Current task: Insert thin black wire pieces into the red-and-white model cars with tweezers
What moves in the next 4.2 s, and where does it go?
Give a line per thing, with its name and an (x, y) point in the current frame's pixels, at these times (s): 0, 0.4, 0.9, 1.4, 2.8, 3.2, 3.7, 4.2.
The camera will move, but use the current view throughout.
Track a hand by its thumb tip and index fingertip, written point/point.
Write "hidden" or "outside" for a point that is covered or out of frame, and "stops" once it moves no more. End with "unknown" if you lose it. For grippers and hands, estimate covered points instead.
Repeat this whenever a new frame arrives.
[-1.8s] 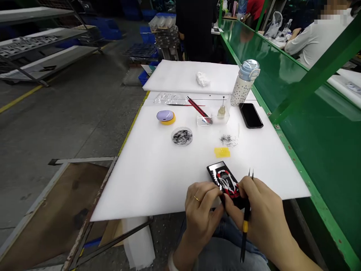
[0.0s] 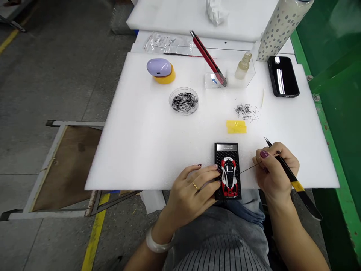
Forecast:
red-and-white model car on black base: (228, 172) (230, 174) (240, 169) (243, 163) stops
black tweezers with yellow band: (292, 179) outside (295, 45) (324, 80) (277, 95) (279, 95) (277, 100) (283, 103)
thin glue applicator needle: (250, 168) (288, 105) (265, 33) (253, 40) stops
left hand: (219, 191)/(219, 185) (229, 201)/(221, 186) (250, 208)/(232, 183) (250, 198)/(235, 178) (255, 205)/(230, 181) stops
right hand: (259, 150)/(266, 163) (329, 81)/(319, 103) (268, 10)/(280, 29) (296, 49)/(278, 74) (256, 103)/(268, 99) (259, 103)/(270, 100) (257, 107)/(268, 104) (263, 106)/(267, 112)

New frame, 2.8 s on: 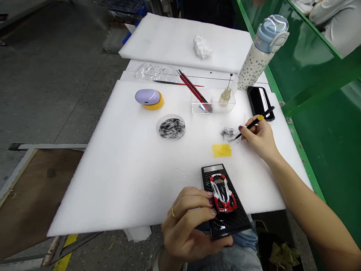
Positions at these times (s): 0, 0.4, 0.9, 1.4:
black tweezers with yellow band: (255, 122) (256, 123) (255, 126) (258, 133)
right hand: (238, 128)/(248, 125) (241, 128)/(249, 125) (239, 132)/(249, 129) (242, 137)/(247, 138)

